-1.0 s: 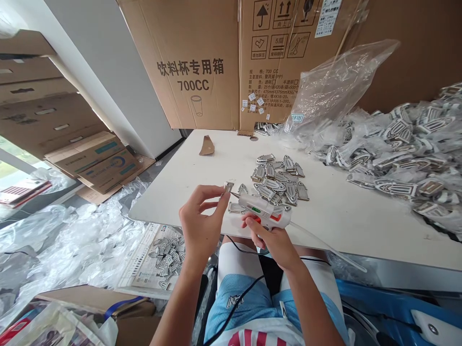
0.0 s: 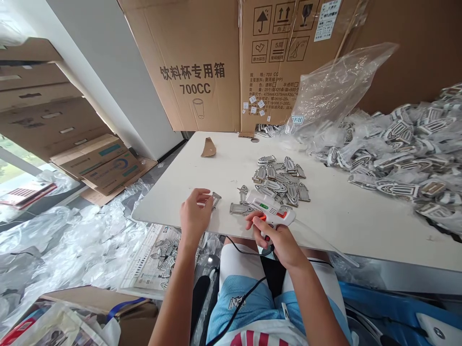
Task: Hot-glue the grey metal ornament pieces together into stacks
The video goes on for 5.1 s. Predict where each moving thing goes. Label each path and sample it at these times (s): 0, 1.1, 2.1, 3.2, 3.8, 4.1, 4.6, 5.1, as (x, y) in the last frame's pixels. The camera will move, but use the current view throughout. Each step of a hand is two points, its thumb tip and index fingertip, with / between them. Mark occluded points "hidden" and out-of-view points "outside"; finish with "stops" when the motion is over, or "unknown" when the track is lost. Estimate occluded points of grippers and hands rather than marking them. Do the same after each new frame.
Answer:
grey metal ornament piece: (240, 209) (237, 212) (232, 196) (232, 196) (231, 196) (229, 195) stops
left hand: (211, 199)/(211, 195) (241, 216)/(241, 212) (235, 198)/(232, 190) (237, 198)/(232, 192) (236, 198)/(232, 191) (234, 197)/(229, 190) (232, 197)/(228, 190) (229, 197)/(231, 190)

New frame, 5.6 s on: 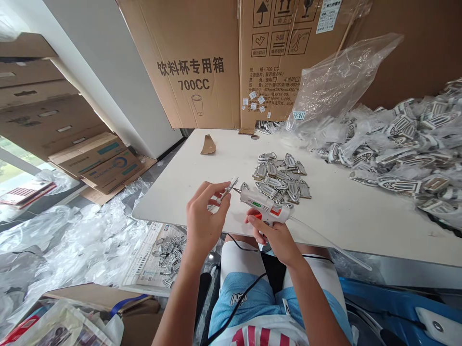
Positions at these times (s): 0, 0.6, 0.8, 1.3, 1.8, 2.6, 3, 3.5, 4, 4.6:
white hot glue gun: (266, 208) (266, 208) (269, 209) (269, 209) (270, 209) (278, 204) (283, 201) stops
grey metal ornament piece: (228, 190) (225, 188) (224, 187) (214, 188) (219, 190) (238, 201) (252, 215) stops
left hand: (229, 194)/(234, 185) (227, 191)/(223, 183) (227, 190)/(218, 181) (223, 188)/(218, 183) (226, 188)/(219, 188) (241, 194)/(235, 200) (254, 206)/(251, 212) (253, 207)/(251, 212) (247, 203)/(245, 208) (248, 206)/(247, 208)
right hand: (250, 215)/(248, 217) (250, 217)/(247, 222) (252, 217)/(249, 224) (253, 216)/(248, 219) (253, 216)/(248, 220) (260, 211)/(254, 212) (262, 209)/(264, 205) stops

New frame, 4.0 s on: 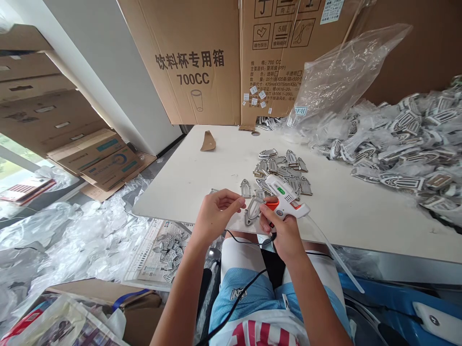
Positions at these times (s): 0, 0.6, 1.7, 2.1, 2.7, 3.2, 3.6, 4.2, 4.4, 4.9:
grey metal ornament piece: (253, 211) (253, 212) (256, 215) (257, 216) (257, 216) (258, 219) (258, 217) (257, 216) (257, 216) (239, 197)
left hand: (248, 199)/(245, 204) (248, 203)/(247, 204) (255, 211)/(252, 210) (259, 213)/(251, 212) (258, 211)/(254, 201) (258, 209)/(251, 207) (262, 217)/(255, 206) (252, 201)/(255, 199) (258, 209)/(258, 201) (240, 194)/(237, 183)
right hand: (262, 205)/(265, 201) (262, 205)/(266, 201) (262, 205)/(264, 202) (261, 205)/(264, 202) (261, 205)/(263, 201) (261, 206)/(261, 203) (261, 206)/(261, 202) (262, 204)/(263, 201) (262, 204)/(264, 201) (261, 205)/(259, 210)

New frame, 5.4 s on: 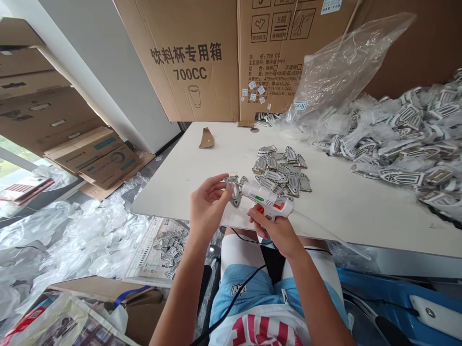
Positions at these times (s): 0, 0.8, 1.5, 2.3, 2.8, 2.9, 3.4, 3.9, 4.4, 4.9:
white hot glue gun: (269, 202) (270, 202) (270, 202) (268, 201) (264, 200) (264, 201) (275, 196) stops
grey metal ornament piece: (234, 191) (234, 192) (235, 192) (226, 187) (225, 184) (223, 186) (228, 200) (223, 197) (210, 187) (207, 187)
grey metal ornament piece: (244, 183) (244, 183) (244, 183) (244, 183) (244, 183) (244, 183) (244, 183) (244, 183) (244, 183) (237, 192)
left hand: (234, 187)/(230, 176) (234, 188)/(230, 177) (234, 189)/(230, 177) (228, 189)/(235, 178) (226, 186)/(226, 174) (223, 184)/(220, 172) (229, 198)/(228, 193) (225, 203)/(224, 192) (210, 190)/(209, 183) (241, 197)/(239, 199)
right hand: (251, 208)/(252, 216) (251, 209)/(253, 217) (250, 209)/(258, 221) (250, 207)/(247, 206) (248, 209)/(246, 208) (248, 210)/(246, 207) (258, 202)/(254, 202) (259, 201)/(256, 200) stops

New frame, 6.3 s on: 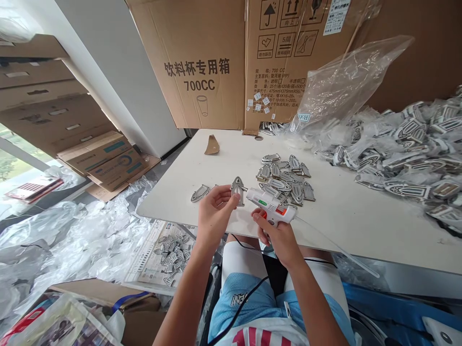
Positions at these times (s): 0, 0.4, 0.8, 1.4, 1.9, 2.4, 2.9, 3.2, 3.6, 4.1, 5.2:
grey metal ornament piece: (238, 191) (237, 192) (236, 190) (235, 188) (229, 187) (222, 190) (235, 198) stops
left hand: (241, 193)/(237, 190) (242, 193)/(237, 190) (239, 194)/(235, 189) (233, 193)/(237, 187) (234, 189)/(225, 185) (232, 190)/(228, 186) (241, 193)/(231, 191) (239, 193)/(230, 186) stops

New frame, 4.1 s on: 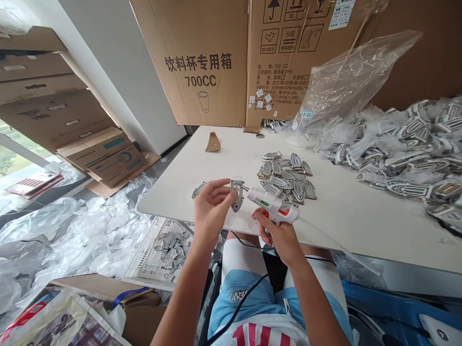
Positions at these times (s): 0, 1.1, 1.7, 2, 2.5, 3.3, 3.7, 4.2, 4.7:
white hot glue gun: (274, 207) (274, 206) (274, 205) (272, 205) (267, 205) (294, 200) (293, 200) (304, 202) (298, 201)
grey metal ornament piece: (237, 195) (238, 195) (237, 195) (234, 190) (230, 189) (226, 201) (218, 192) (215, 194) (215, 194)
grey metal ornament piece: hidden hidden hidden hidden hidden (264, 202) (264, 202) (265, 203) (254, 207)
left hand: (241, 190)/(232, 183) (241, 190)/(233, 183) (240, 191)/(232, 183) (235, 192)/(233, 183) (231, 189)/(230, 182) (230, 209)/(230, 192) (219, 197)/(220, 188) (264, 218)/(280, 206) (258, 215)/(260, 209)
right hand: (256, 212)/(257, 219) (256, 212)/(257, 219) (256, 211)/(257, 218) (255, 209)/(255, 214) (252, 212)/(251, 215) (275, 202)/(277, 202) (274, 202)/(277, 201) (281, 203)/(285, 203) (276, 203)/(280, 202)

